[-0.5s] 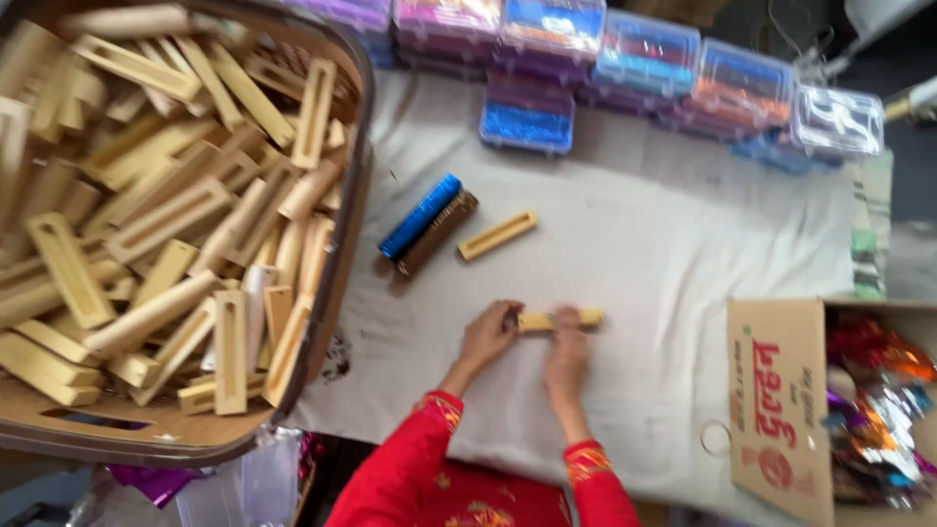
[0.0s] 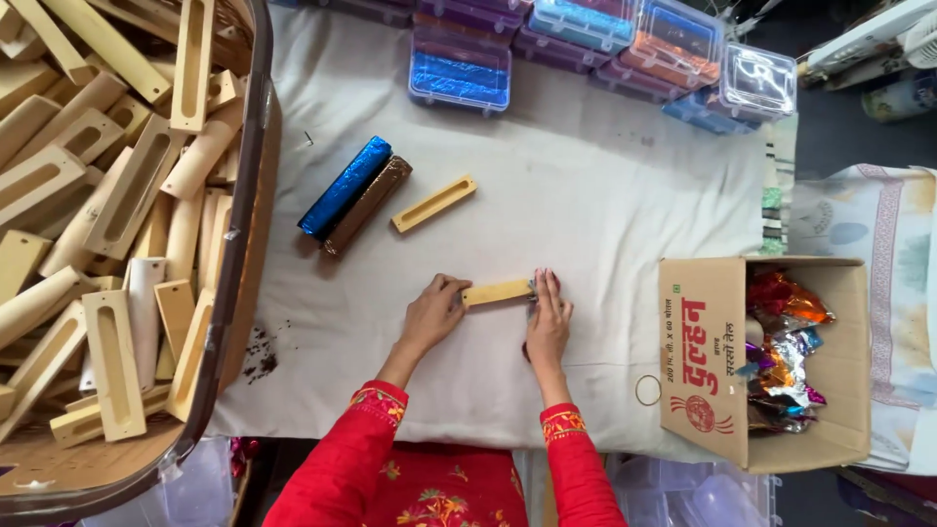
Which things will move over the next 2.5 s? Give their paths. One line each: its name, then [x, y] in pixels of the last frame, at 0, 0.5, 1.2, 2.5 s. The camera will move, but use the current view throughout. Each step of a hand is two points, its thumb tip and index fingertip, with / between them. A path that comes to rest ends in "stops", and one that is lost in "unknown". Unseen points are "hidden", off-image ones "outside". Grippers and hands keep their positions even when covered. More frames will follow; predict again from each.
slotted wooden block: [499, 291] [510, 311] [508, 310] [504, 298]
small patterned rag: [534, 297] [514, 289] [536, 344] [521, 303]
left hand: [471, 308]/[473, 286] [475, 322]/[470, 288] [472, 321]/[470, 306] [470, 312]/[469, 291]
right hand: [538, 309]/[539, 272] [522, 307]/[521, 277] [546, 347]/[553, 328] [525, 310]/[523, 295]

